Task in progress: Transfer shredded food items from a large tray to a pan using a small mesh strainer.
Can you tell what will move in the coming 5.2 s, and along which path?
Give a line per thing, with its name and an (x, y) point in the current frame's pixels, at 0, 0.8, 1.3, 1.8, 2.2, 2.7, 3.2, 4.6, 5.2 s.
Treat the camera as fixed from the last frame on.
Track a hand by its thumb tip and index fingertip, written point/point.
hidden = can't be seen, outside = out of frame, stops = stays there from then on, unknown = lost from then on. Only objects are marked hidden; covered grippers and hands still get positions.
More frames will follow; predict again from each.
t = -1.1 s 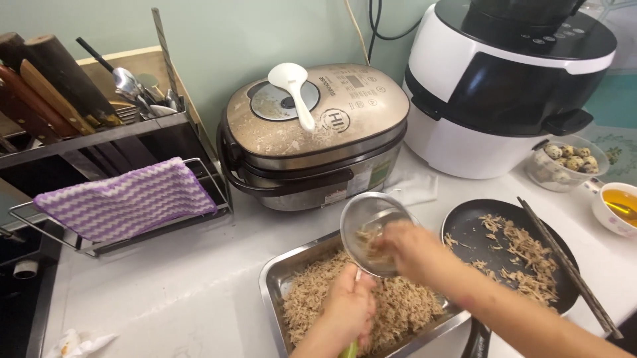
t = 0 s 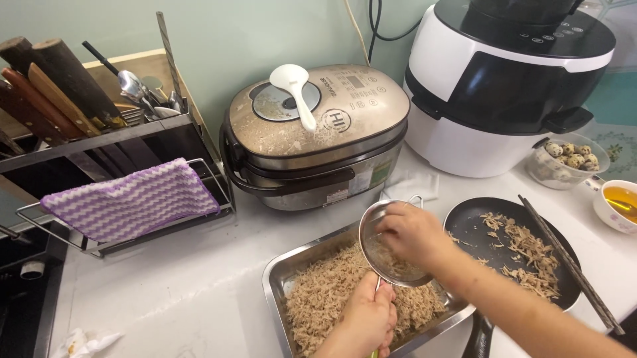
small mesh strainer with green handle: (396, 246) (394, 239) (380, 236) (395, 247) (392, 242) (392, 245) (391, 247) (383, 245) (387, 242)
small clump of shredded meat: (390, 251) (377, 239) (373, 232) (385, 251) (371, 247) (383, 249) (385, 256) (376, 245) (372, 255)
left hand: (390, 288)/(395, 296) (389, 284)/(392, 291) (369, 277)/(374, 286) (389, 287)/(394, 296) (386, 286)/(392, 288) (384, 287)/(389, 294) (381, 290)/(386, 295) (373, 286)/(379, 289) (379, 286)/(381, 293)
right hand: (385, 239)/(380, 236) (378, 258)/(368, 250) (381, 257)/(371, 251) (382, 236)/(376, 234) (382, 252)/(385, 251) (382, 244)/(383, 248) (387, 242)/(388, 244) (388, 257)/(386, 256) (380, 264)/(372, 262)

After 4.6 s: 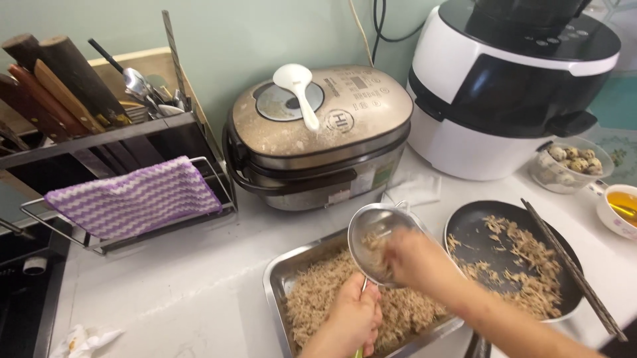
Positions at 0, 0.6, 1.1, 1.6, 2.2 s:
small mesh strainer with green handle: (385, 247) (389, 244) (400, 253) (391, 248) (400, 251)
small clump of shredded meat: (377, 247) (374, 257) (387, 255) (383, 258) (393, 260)
left hand: (374, 288)/(380, 291) (380, 289)/(382, 295) (394, 299)/(396, 304) (381, 292)/(387, 296) (393, 292)/(396, 299)
right hand: (389, 259)/(387, 258) (382, 266)/(374, 264) (381, 250)/(376, 245) (383, 251)/(377, 248) (392, 243)/(389, 244)

